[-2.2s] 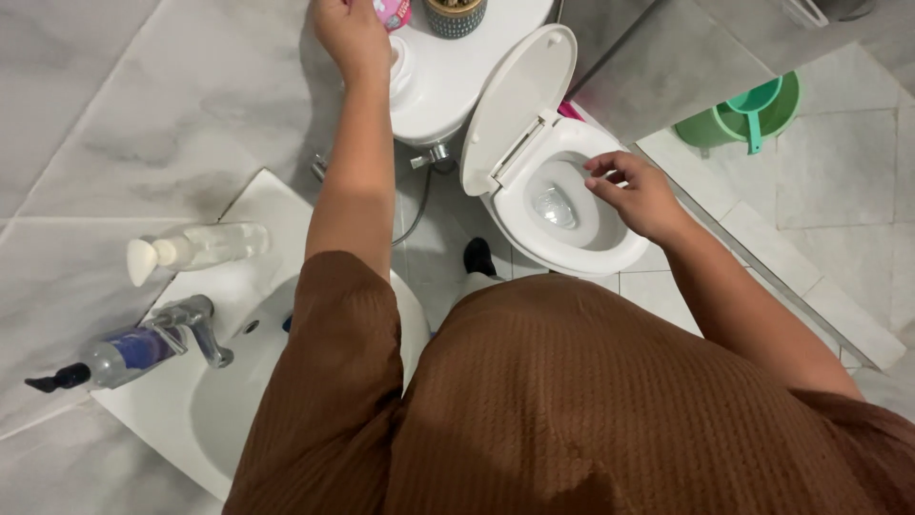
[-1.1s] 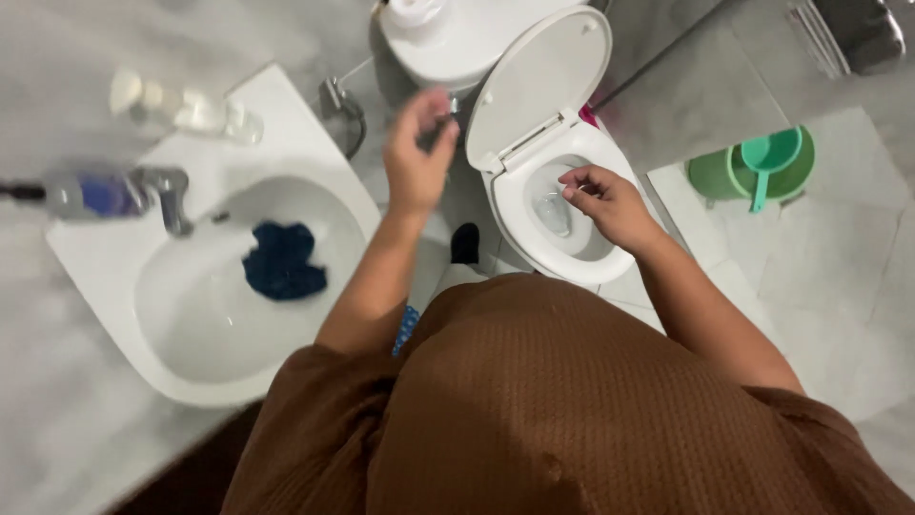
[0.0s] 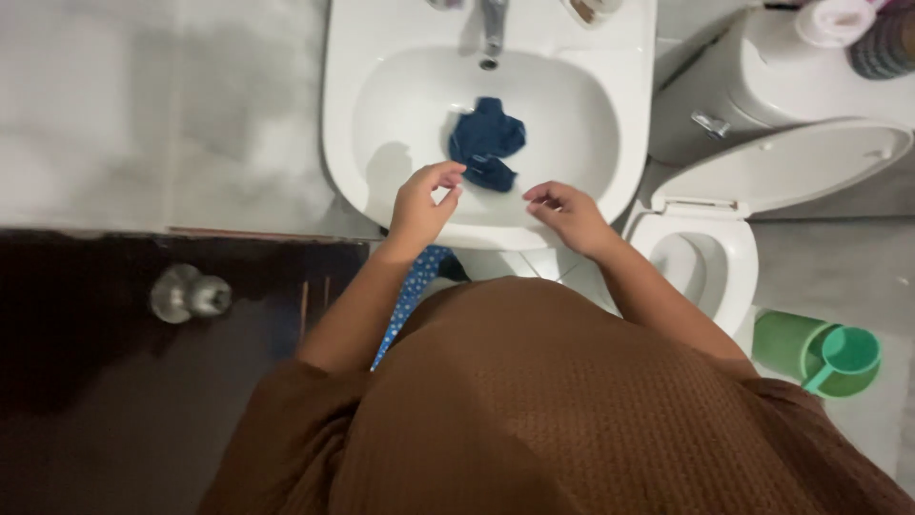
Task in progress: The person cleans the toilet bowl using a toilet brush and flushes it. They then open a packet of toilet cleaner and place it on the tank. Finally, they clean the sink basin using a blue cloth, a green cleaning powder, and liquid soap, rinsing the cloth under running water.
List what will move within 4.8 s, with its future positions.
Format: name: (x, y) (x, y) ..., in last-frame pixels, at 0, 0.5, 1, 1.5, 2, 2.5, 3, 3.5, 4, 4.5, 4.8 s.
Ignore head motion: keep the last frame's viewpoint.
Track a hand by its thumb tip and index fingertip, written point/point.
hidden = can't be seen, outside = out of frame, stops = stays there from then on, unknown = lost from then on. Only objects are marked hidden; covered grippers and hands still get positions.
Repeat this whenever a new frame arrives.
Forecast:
blue cloth: (486, 143) (454, 137) (444, 168) (477, 93) (525, 158) (419, 143) (498, 143) (423, 151) (456, 174) (504, 144) (383, 132)
left hand: (460, 194)/(465, 170) (415, 188)/(417, 169) (388, 152)/(390, 133) (392, 142)/(398, 127) (398, 145)/(402, 128) (404, 144)/(404, 131) (402, 141)/(409, 125) (400, 141)/(401, 127) (395, 144)/(396, 127) (394, 135)/(396, 120) (393, 132)/(392, 123)
right hand: (531, 212)/(530, 200) (455, 162)/(472, 113) (441, 208)/(434, 175) (456, 125)/(456, 74) (515, 201)/(499, 177) (418, 188)/(399, 151) (485, 191)/(473, 153) (414, 192)/(408, 174) (453, 206)/(450, 181) (487, 190)/(490, 173) (409, 189)/(406, 165)

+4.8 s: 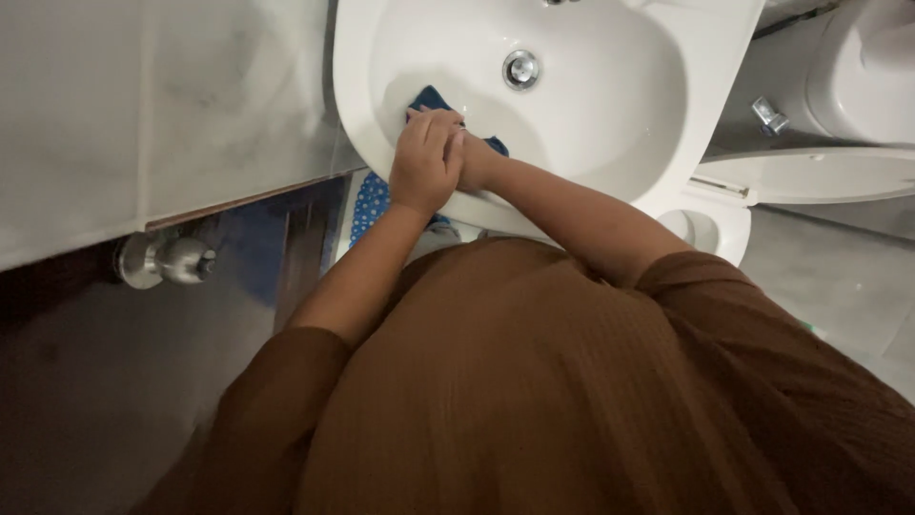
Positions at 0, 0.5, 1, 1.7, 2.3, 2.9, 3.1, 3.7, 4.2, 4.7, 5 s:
blue cloth: (446, 122) (643, 148) (478, 120) (642, 180) (504, 176) (676, 57) (635, 158) (425, 32) (487, 120) (530, 177) (515, 159)
left hand: (462, 134)/(462, 120) (463, 126)/(465, 108) (461, 119)/(462, 97) (469, 126)/(475, 113) (463, 146)/(456, 112) (462, 141)/(460, 114) (461, 137)/(459, 108) (446, 126)/(442, 94) (469, 130)/(463, 94) (500, 201)/(507, 185) (501, 174)/(488, 177)
right hand: (463, 178)/(461, 146) (588, 189)/(587, 155) (454, 153)/(445, 136) (582, 200)/(579, 181) (494, 207)/(484, 177) (644, 116)/(621, 86) (596, 187)/(591, 172) (402, 55)/outside (449, 167)/(441, 152) (564, 116)/(546, 100) outside

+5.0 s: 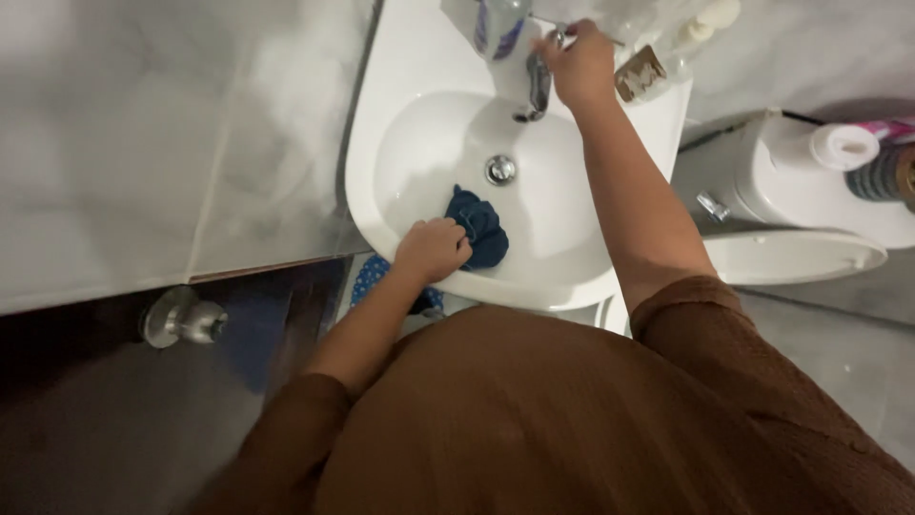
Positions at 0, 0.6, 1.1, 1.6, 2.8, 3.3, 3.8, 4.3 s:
blue cloth: (476, 229) (465, 209) (488, 153) (461, 175) (493, 242) (443, 221) (404, 231) (410, 215)
chrome faucet lever: (550, 46) (511, 57) (511, 57) (511, 57) (511, 57) (511, 57) (491, 64) outside
left hand: (464, 242)/(453, 246) (455, 228)/(443, 225) (463, 136)/(449, 139) (426, 180)/(430, 186) (499, 219)/(486, 221) (423, 210)/(421, 219) (404, 219)/(389, 219) (410, 205)/(395, 204)
right hand: (539, 48)/(567, 38) (550, 99)/(560, 77) (558, 230)/(553, 209) (486, 176)/(485, 156) (484, 191)/(480, 204) (476, 166)/(478, 167) (512, 62)/(523, 63) (534, 165)/(542, 155)

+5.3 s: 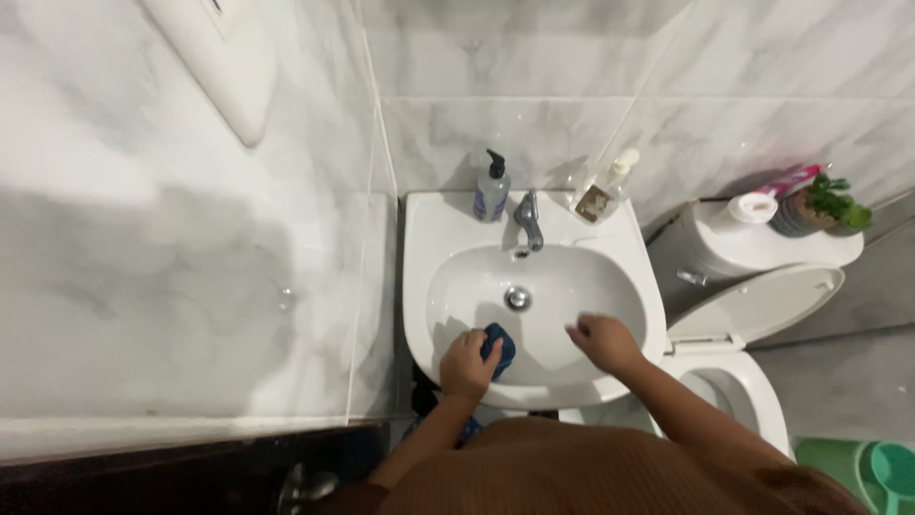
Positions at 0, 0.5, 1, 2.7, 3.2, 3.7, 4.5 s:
blue cloth: (496, 349) (506, 338) (513, 347) (471, 313) (511, 312) (470, 274) (458, 303)
green powder sachet: hidden hidden hidden hidden (545, 265) (544, 276) (545, 286)
left hand: (502, 344)/(483, 343) (514, 336)/(496, 332) (516, 345)/(500, 344) (474, 311)/(464, 300) (536, 295)/(517, 299) (490, 283)/(483, 268) (461, 307)/(462, 294)
right hand: (571, 333)/(583, 343) (622, 361)/(625, 363) (650, 351)/(638, 333) (791, 165)/(819, 164) (563, 253)/(558, 252) (559, 285)/(554, 262) (564, 279)/(567, 276)

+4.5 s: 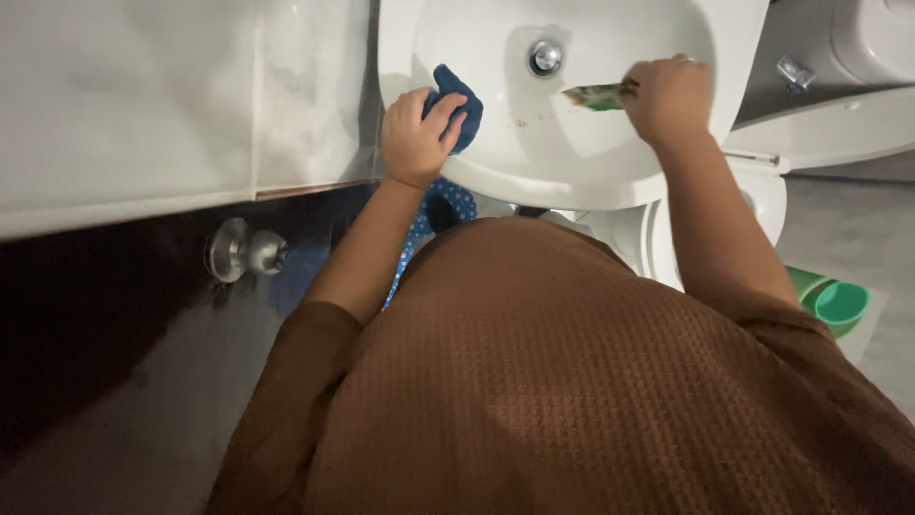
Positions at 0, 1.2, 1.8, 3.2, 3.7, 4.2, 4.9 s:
blue cloth: (453, 110) (445, 141) (449, 137) (423, 157) (418, 133) (436, 138) (413, 152)
green powder sachet: (600, 96) (513, 66) (633, 150) hidden hidden hidden hidden
left hand: (459, 115)/(458, 99) (451, 143)/(447, 131) (453, 142)/(451, 129) (436, 161)/(433, 148) (427, 139)/(426, 125) (441, 145)/(439, 129) (425, 163)/(426, 146)
right hand: (631, 89)/(639, 85) (531, 53)/(534, 50) (634, 149)/(649, 145) unknown

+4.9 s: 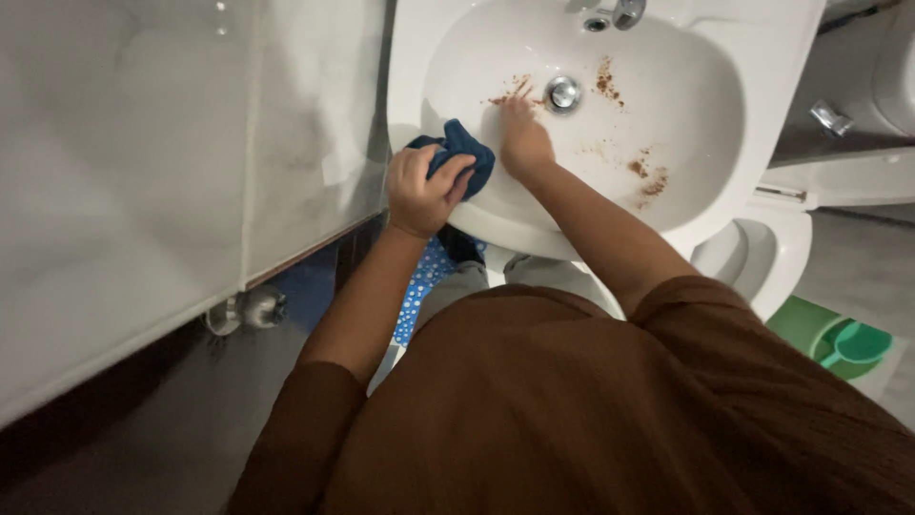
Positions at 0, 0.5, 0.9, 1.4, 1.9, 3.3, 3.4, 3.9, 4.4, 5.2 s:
blue cloth: (459, 159) (463, 153) (461, 156) (474, 156) (474, 155) (478, 166) (479, 166) (480, 171) (480, 171) (552, 191)
left hand: (471, 169)/(471, 152) (478, 158)/(476, 146) (466, 162)/(468, 149) (474, 158)/(472, 142) (469, 156)/(464, 140) (456, 166)/(460, 155) (453, 167)/(458, 155) (467, 177)/(464, 162) (472, 176)/(471, 162) (560, 183)/(539, 184)
right hand: (510, 132)/(509, 106) (598, 206)/(603, 204) (657, 152)/(675, 117) (513, 198)/(490, 197) (501, 122)/(519, 93) (650, 206)/(661, 211) (635, 205)/(648, 205) (494, 123)/(498, 84) (567, 172)/(572, 168) (659, 147)/(651, 152)

